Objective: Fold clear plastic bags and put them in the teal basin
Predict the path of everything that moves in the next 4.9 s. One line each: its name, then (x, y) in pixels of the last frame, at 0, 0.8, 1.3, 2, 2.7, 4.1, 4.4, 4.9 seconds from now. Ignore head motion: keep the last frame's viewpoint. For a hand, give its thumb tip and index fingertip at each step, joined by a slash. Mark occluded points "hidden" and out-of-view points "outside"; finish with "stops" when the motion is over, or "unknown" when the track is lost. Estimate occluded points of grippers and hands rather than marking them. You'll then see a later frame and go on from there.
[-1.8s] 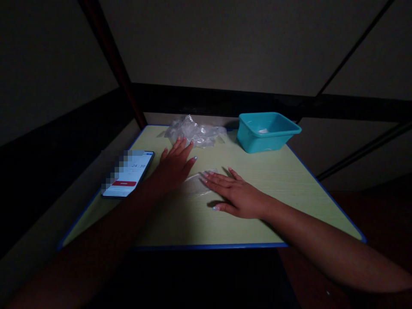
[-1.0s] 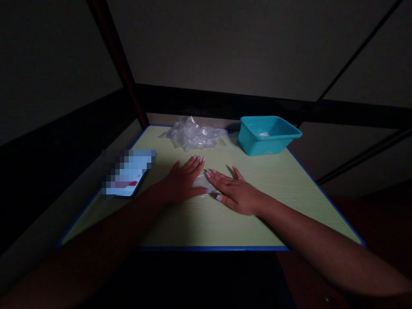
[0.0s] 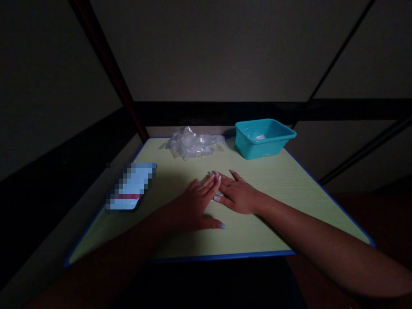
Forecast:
left hand: (223, 229)/(220, 180) (222, 228)/(209, 189) (227, 217)/(218, 183) (215, 206)/(211, 179) (213, 205)/(212, 184) (214, 207)/(213, 181) (208, 196)/(213, 181) (210, 186)/(211, 190)
right hand: (215, 199)/(208, 179) (215, 208)/(209, 177) (215, 208)/(208, 179) (220, 203)/(211, 175) (240, 197)/(224, 198) (237, 196)/(217, 195) (236, 188)/(218, 187) (235, 179)/(228, 173)

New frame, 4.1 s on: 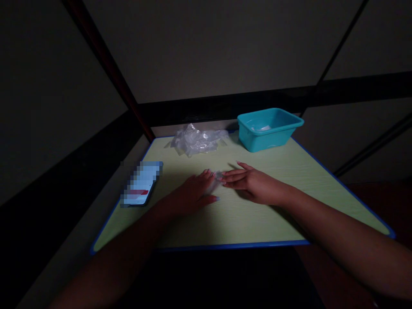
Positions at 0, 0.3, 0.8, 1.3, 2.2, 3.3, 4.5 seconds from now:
folded clear plastic bag: (215, 183) (216, 182) (218, 180) (219, 184) (226, 184) (226, 184) (224, 181)
left hand: (218, 200)/(217, 176) (213, 190)/(217, 175) (213, 179)/(214, 183) (205, 174)/(205, 171) (222, 199)/(225, 189) (233, 210)/(224, 175) (238, 207)/(227, 182)
right hand: (241, 189)/(221, 189) (239, 180)/(221, 181) (236, 172)/(230, 166) (235, 178)/(231, 172) (238, 180)/(228, 172) (229, 178)/(223, 167) (231, 192)/(229, 168)

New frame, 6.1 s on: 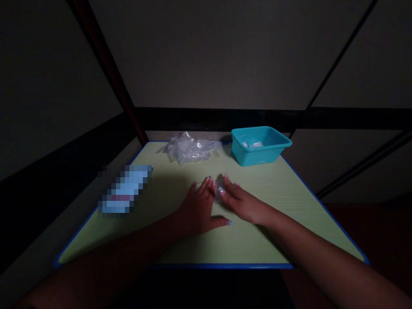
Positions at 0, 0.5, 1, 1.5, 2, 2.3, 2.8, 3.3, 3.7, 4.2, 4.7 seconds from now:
folded clear plastic bag: (216, 190) (217, 189) (209, 187) (206, 187) (207, 187) (208, 188) (212, 191) (211, 191) (211, 196) (213, 198) (211, 195)
left hand: (229, 224)/(218, 187) (232, 222)/(218, 183) (232, 229)/(221, 183) (233, 232)/(222, 181) (230, 225)/(218, 186) (228, 225)/(221, 191) (226, 229)/(221, 190) (209, 184)/(204, 183) (208, 193)/(204, 199) (210, 196)/(204, 202) (202, 192)/(201, 195)

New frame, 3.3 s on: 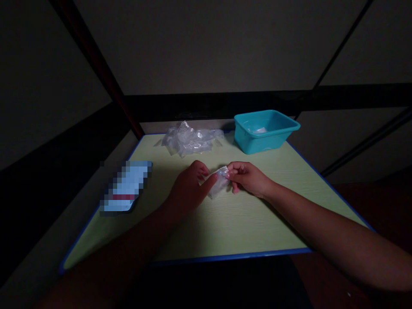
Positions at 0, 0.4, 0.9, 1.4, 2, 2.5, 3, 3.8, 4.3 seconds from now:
left hand: (216, 175)/(210, 174) (215, 185)/(212, 191) (218, 187)/(212, 194) (208, 184)/(207, 187) (217, 189)/(218, 180) (219, 195)/(222, 179) (220, 197)/(222, 179) (220, 199)/(215, 174) (242, 237)/(233, 192)
right hand: (222, 177)/(226, 177) (221, 182)/(224, 182) (226, 188)/(233, 190) (224, 183)/(222, 175) (226, 182)/(224, 177) (228, 182)/(224, 179) (229, 200)/(219, 195) (233, 228)/(224, 193) (235, 227)/(222, 196)

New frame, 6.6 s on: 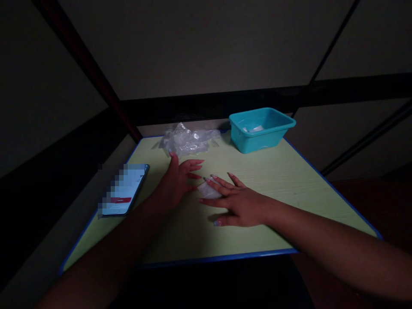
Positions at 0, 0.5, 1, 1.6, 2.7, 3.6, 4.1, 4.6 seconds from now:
folded clear plastic bag: (210, 189) (211, 188) (215, 187) (212, 187) (201, 139) (257, 128) (256, 130) (256, 132)
left hand: (173, 148)/(204, 162) (202, 179)/(209, 162) (212, 188)/(213, 173) (218, 195)/(221, 178) (191, 154)/(200, 163) (194, 164)/(200, 172) stops

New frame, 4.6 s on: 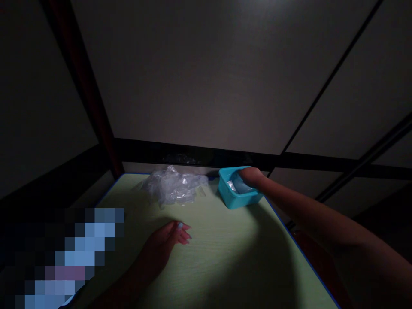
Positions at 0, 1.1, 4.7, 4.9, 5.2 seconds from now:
folded clear plastic bag: (241, 185) (237, 185) (234, 191) stops
left hand: (183, 222)/(187, 231) (182, 221)/(191, 234) (188, 225)/(199, 240) (188, 224)/(199, 239) (180, 218)/(191, 229)
right hand: (238, 182)/(238, 177) (228, 173)/(228, 169) (240, 171)/(241, 174) unknown

